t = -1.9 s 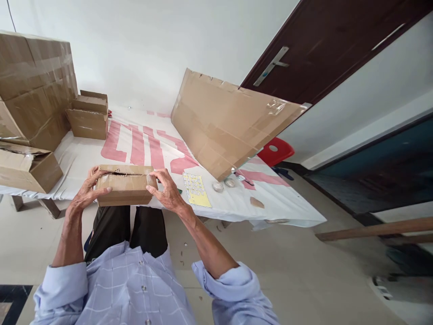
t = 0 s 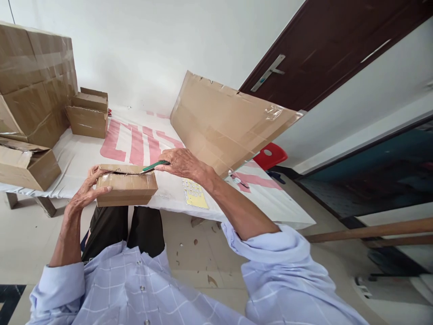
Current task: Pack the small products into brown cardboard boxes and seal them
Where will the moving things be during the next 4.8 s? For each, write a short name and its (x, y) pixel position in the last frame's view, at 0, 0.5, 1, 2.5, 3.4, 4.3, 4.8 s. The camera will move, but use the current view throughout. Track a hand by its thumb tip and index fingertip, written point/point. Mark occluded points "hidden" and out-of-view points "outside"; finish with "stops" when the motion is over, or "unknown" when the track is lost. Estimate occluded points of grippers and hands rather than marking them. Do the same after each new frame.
green utility knife: (155, 166) (183, 157) (165, 186) hidden hidden (169, 185) (169, 185)
left hand: (111, 187)/(113, 173) (111, 187)/(110, 168) (112, 188)/(109, 166) (112, 192)/(108, 167) (105, 170)/(110, 176) (106, 172)/(105, 183) (107, 172)/(104, 184)
right hand: (152, 166)/(160, 168) (180, 158)/(183, 161) (165, 178)/(161, 177) (153, 178)/(151, 178) (139, 175)/(135, 175) (111, 175)/(110, 180) (112, 175)/(111, 180)

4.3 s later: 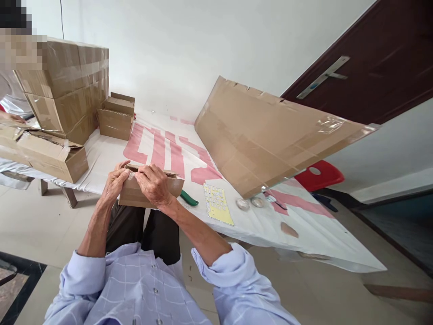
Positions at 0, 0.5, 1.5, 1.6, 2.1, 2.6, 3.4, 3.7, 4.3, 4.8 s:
small brown cardboard box: (150, 188) (151, 188) (149, 182) (149, 180) (146, 177) (147, 177) (148, 177) (146, 177) (149, 182) (152, 184)
left hand: (132, 170)/(129, 180) (132, 170)/(128, 181) (134, 164)/(129, 171) (136, 164)/(130, 170) (130, 162)/(128, 166) (131, 162)/(129, 166) (133, 163)/(131, 166) (131, 163)/(128, 167) (128, 162)/(130, 164) (127, 185)/(132, 164)
right hand: (136, 173)/(134, 178) (136, 173)/(134, 178) (186, 177)/(182, 180) (205, 179)/(202, 181) (258, 192)/(257, 195) (250, 194)/(249, 195) (247, 193)/(241, 191) (244, 193)/(241, 192) (248, 198)/(253, 194) (180, 183)/(174, 185)

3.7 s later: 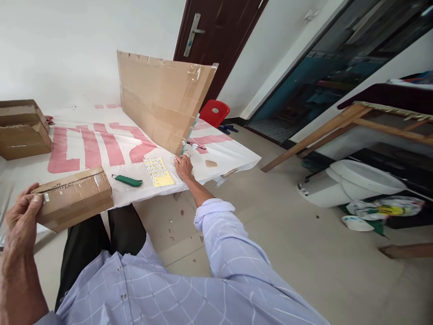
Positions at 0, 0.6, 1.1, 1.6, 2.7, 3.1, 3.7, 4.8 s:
small brown cardboard box: (73, 199) (77, 203) (73, 208) (77, 204) (81, 202) (75, 199) (51, 202) (99, 195)
left hand: (40, 196)/(44, 200) (32, 200)/(47, 196) (33, 231)/(42, 197) (62, 218)/(53, 188) (58, 226)/(50, 190) (54, 229)/(52, 208) (23, 226)/(34, 215) (97, 230)/(62, 190)
right hand: (175, 160)/(174, 160) (177, 164)/(180, 158) (101, 190)/(101, 193) (101, 212)/(99, 216) (105, 179)/(104, 164) (105, 175)/(98, 182) (55, 175)/(58, 184) (126, 185)/(128, 188)

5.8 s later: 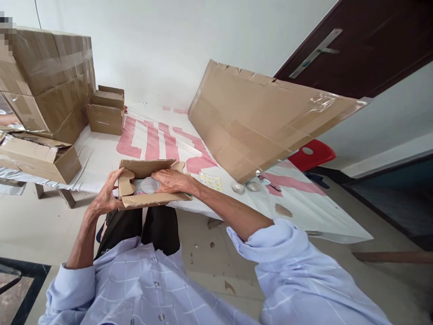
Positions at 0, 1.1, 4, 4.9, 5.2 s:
small brown cardboard box: (150, 184) (146, 173) (151, 172) (148, 171) (152, 171)
pink wipes pack with white bottle: (147, 185) (169, 146) (153, 92) (114, 136) (112, 128)
left hand: (129, 202)/(126, 168) (127, 185)/(122, 150) (129, 88)/(132, 95) (109, 141)/(103, 131) (108, 134)/(102, 123)
right hand: (156, 192)/(154, 185) (177, 153)/(169, 132) (167, 89)/(166, 78) (167, 151)/(169, 146) (170, 153)/(169, 149)

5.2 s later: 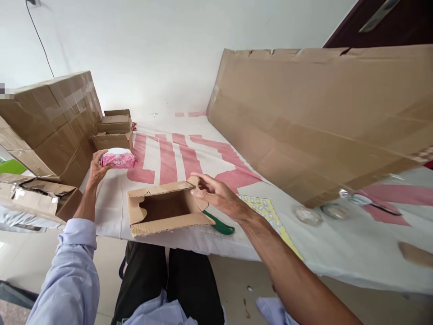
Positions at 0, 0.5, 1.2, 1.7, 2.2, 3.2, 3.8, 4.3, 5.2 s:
small brown cardboard box: (168, 208) (165, 216) (169, 193) (114, 161) (110, 159) (112, 145) stops
green utility knife: (219, 224) (219, 224) (219, 224) (219, 224) (219, 224) (208, 213) (206, 219) (205, 220) (217, 223)
pink wipes pack with white bottle: (118, 159) (116, 155) (120, 149) hidden hidden hidden hidden hidden hidden
small brown cardboard box: (46, 200) (46, 200) (46, 200) (46, 200) (46, 200) (46, 200) (46, 200) (100, 213) (146, 210)
left hand: (115, 164)/(108, 153) (126, 166)/(119, 166) (121, 177)/(121, 174) (120, 184)/(115, 186) (121, 167)/(116, 174) (138, 159)/(134, 154) (205, 206)/(207, 196) (79, 232)/(67, 221) (110, 226)/(104, 215)
right hand: (187, 190)/(186, 177) (190, 202)/(197, 207) (190, 188)/(195, 193) (131, 155)/(132, 154) (174, 194)/(171, 188) (210, 220)/(209, 213) (209, 224)/(208, 217) (208, 222)/(208, 215) (163, 239)/(168, 214)

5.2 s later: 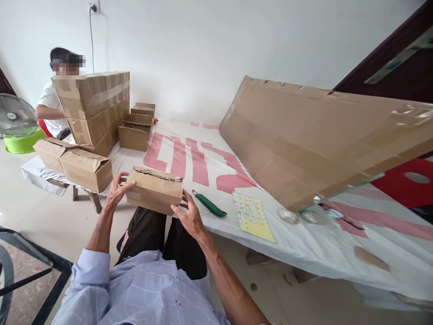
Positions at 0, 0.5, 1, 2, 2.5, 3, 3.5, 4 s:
left hand: (134, 182)/(128, 177) (140, 196)/(134, 175) unknown
right hand: (171, 204)/(177, 188) (181, 198)/(185, 183) (184, 182)/(183, 185) (300, 199)/(296, 198) (296, 203)/(293, 202) (293, 204)/(291, 201) (297, 205)/(302, 202) (287, 205)/(286, 199)

